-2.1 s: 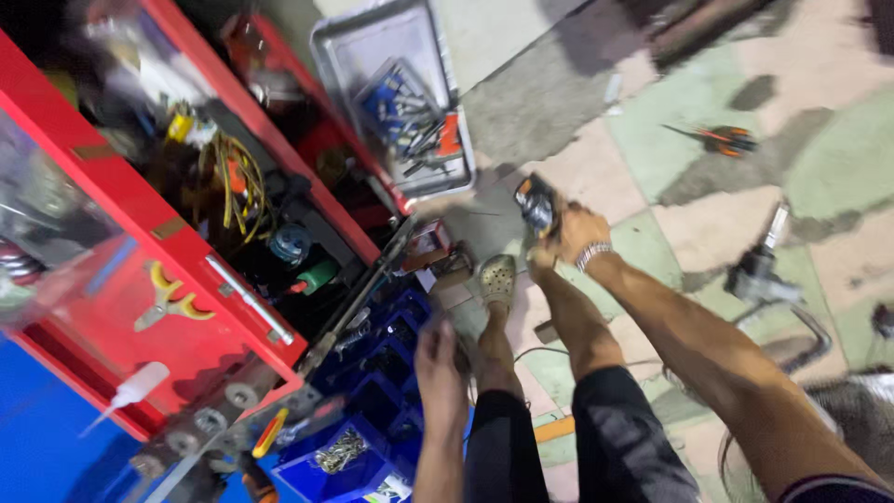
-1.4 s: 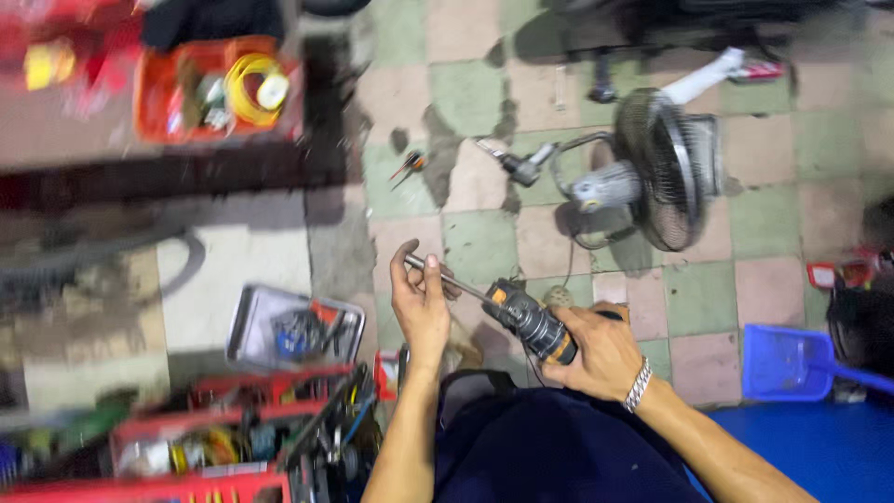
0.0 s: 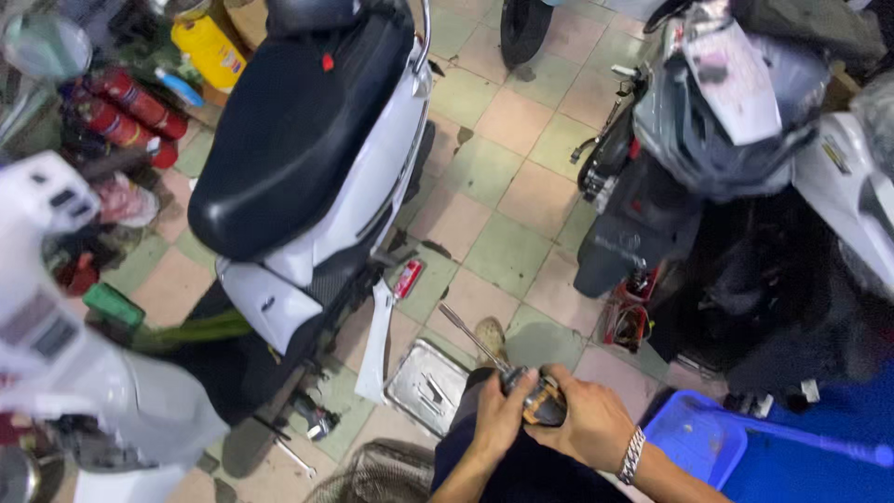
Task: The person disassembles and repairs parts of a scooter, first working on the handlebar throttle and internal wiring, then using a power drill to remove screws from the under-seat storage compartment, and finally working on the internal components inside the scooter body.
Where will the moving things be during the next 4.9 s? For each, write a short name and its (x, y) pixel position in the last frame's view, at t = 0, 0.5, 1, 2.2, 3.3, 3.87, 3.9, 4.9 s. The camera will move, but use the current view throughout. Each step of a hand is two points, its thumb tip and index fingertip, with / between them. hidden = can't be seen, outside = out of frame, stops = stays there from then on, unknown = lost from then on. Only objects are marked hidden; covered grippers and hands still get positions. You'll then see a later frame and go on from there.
orange and black cordless drill: (538, 397) (560, 106) outside outside outside outside outside outside
left hand: (533, 376)/(530, 369) (542, 30)/(539, 48) outside outside outside outside outside outside
right hand: (530, 430)/(542, 371) (534, 154)/(532, 138) outside outside outside outside stops

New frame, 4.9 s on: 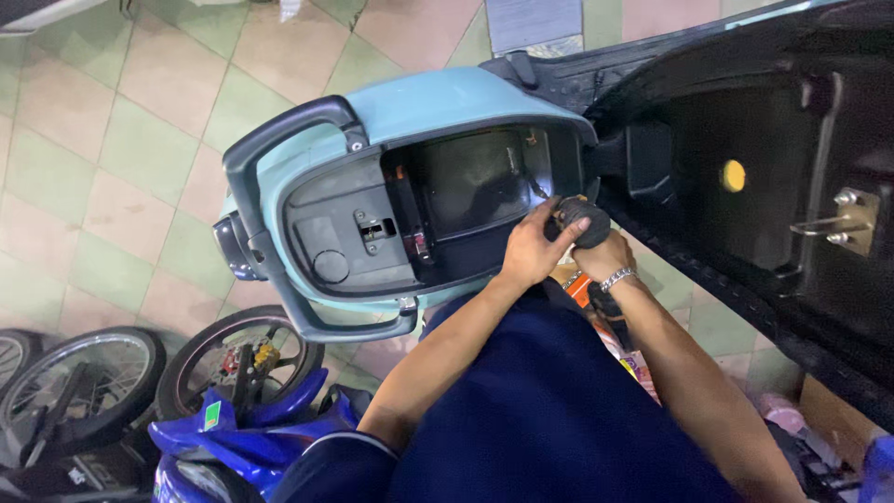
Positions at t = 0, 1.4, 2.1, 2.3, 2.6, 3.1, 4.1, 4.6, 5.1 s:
orange and black cordless drill: (580, 224) (577, 202) (564, 177) (574, 176) (562, 181) (578, 204) (606, 350) (604, 308) (594, 254)
left hand: (584, 226)/(555, 199) (484, 182)/(473, 180) (482, 191)/(478, 188) (485, 191)/(480, 189) (487, 191)/(483, 187) (527, 157)/(525, 148) (523, 226)/(513, 220) (607, 293)/(603, 280) (623, 198)/(614, 167)
right hand: (575, 248)/(586, 239) (567, 216)/(578, 201) (571, 193)/(578, 190) (570, 196)/(580, 192) (565, 200)/(572, 196) (561, 220)/(572, 214) (616, 354)/(608, 344) (627, 321)/(628, 309) (615, 257)/(614, 258)

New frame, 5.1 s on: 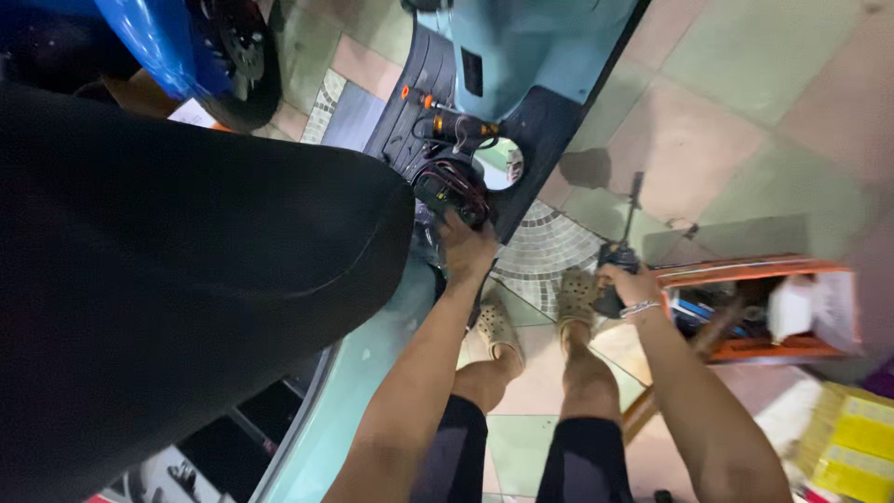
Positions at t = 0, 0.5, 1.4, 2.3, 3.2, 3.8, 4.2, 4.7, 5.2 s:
orange and black cordless drill: (615, 272) (639, 271) (630, 283) stops
orange and black screwdriver: (425, 101) (425, 101) (417, 100) (563, 221) outside (264, 482) hidden hidden hidden
left hand: (488, 226)/(451, 211) (462, 216)/(430, 219) (433, 89)/(404, 94) (534, 236)/(541, 203) outside outside outside outside outside
right hand: (600, 271)/(610, 269) (579, 236)/(626, 208) (462, 245)/(500, 201) (534, 287)/(515, 274) outside outside outside outside outside

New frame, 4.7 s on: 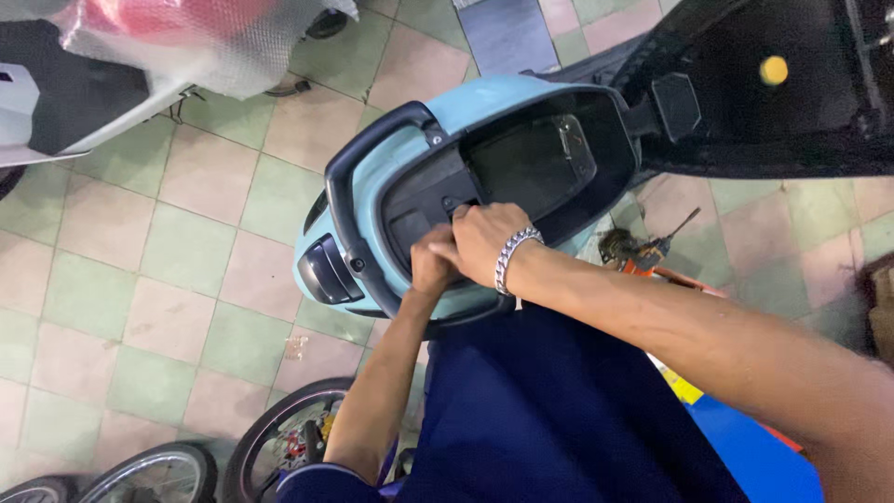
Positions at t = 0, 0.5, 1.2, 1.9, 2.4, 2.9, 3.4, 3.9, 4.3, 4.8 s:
orange and black screwdriver: hidden hidden hidden hidden hidden hidden (592, 235) (539, 223) (497, 224) hidden
left hand: (464, 242)/(460, 236) (468, 249)/(464, 227) (471, 254)/(464, 242) (466, 245)/(458, 236) (468, 241)/(465, 222) (465, 237)/(462, 224) (499, 227)/(486, 211) (482, 214)/(495, 219) (465, 210)/(477, 208) (441, 212)/(445, 212)
right hand: (445, 247)/(473, 231) (462, 262)/(464, 235) (461, 259)/(469, 245) (452, 254)/(467, 240) (473, 262)/(463, 233) (471, 247)/(465, 223) (593, 241)/(593, 230) (539, 235)/(547, 215) (497, 235)/(502, 216) (457, 207)/(475, 200)

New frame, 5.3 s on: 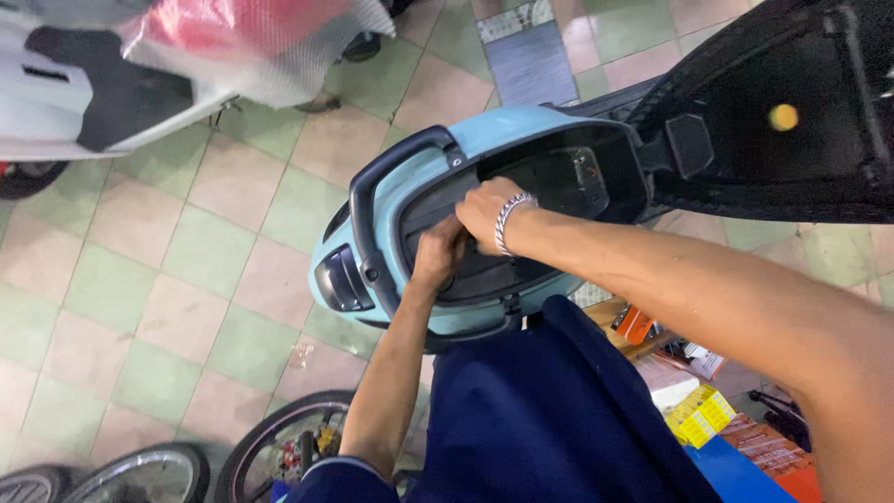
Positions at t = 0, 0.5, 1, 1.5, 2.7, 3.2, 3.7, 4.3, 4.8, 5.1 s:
orange and black screwdriver: hidden hidden hidden hidden hidden (584, 251) (694, 273) (889, 203) (739, 282) (694, 300)
black scooter seat: (779, 115) (779, 115) (779, 115) (779, 115) (779, 115) (779, 115) (779, 115) (793, 107) (646, 135) (559, 205)
under-seat storage bin: (524, 203) (524, 203) (524, 203) (524, 203) (524, 203) (524, 203) (524, 203) (523, 207) (493, 231) (487, 229)
left hand: (460, 237)/(464, 225) (465, 251)/(458, 234) (462, 241)/(457, 234) (458, 234)/(453, 230) (463, 226)/(458, 217) (506, 218)/(496, 201) (428, 269)/(392, 256) (417, 273)/(395, 267) (424, 264)/(394, 257) (385, 254)/(406, 253)
right hand: (484, 237)/(482, 224) (460, 260)/(454, 251) (454, 237)/(455, 227) (460, 246)/(441, 232) (475, 247)/(463, 225) (603, 258)/(598, 249) (676, 266)/(669, 291) (851, 211)/outside (701, 272)/(804, 226) (662, 293)/(702, 241)

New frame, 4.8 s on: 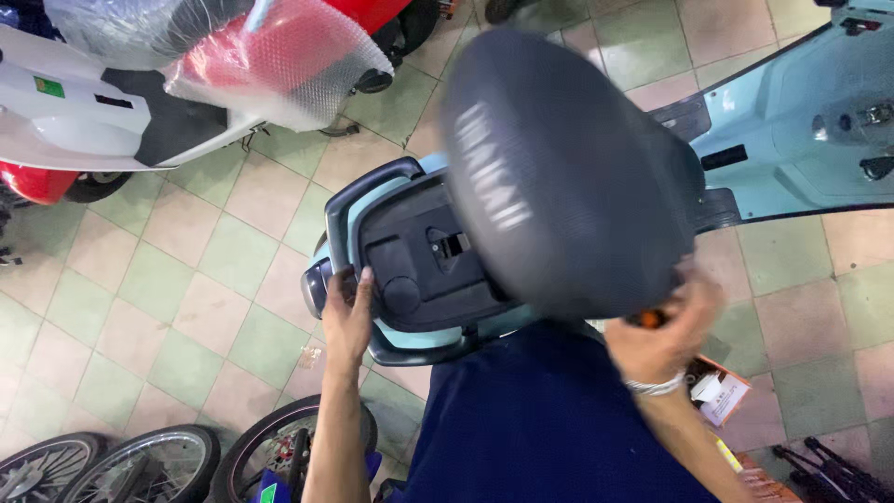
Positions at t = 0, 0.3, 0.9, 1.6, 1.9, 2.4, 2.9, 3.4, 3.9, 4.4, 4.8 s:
orange and black screwdriver: (643, 320) (610, 334) (623, 378) (575, 295) (530, 276) (531, 277) (591, 283) (595, 283) (593, 297) (614, 254) (608, 249)
black scooter seat: (566, 175) (508, 233) (540, 228) (730, 164) (730, 164) (707, 161) (703, 171) (715, 176) (725, 178) (754, 158) (773, 155)
under-seat storage bin: (440, 254) (423, 252) (385, 247) (385, 247) (489, 224) (459, 231) (441, 251) (446, 247) (494, 231) (545, 203) (564, 188)
left hand: (363, 279)/(345, 272) (320, 269)/(357, 268) (417, 275)/(408, 246) (683, 313)/(686, 279) (395, 293)/(354, 289) (394, 304)/(374, 306) (475, 381)/(447, 312) (486, 312)/(491, 294) (506, 243)/(519, 245) (482, 247)/(492, 249) (490, 248)/(500, 249)
right hand: (615, 308)/(698, 270) (584, 325)/(621, 278) (613, 393)/(617, 394) (586, 327)/(590, 295) (527, 285)/(534, 267) (522, 291)/(516, 273) (570, 324)/(577, 288) (577, 313)/(587, 286) (578, 319)/(579, 289) (607, 260)/(604, 241) (598, 250)/(602, 239)

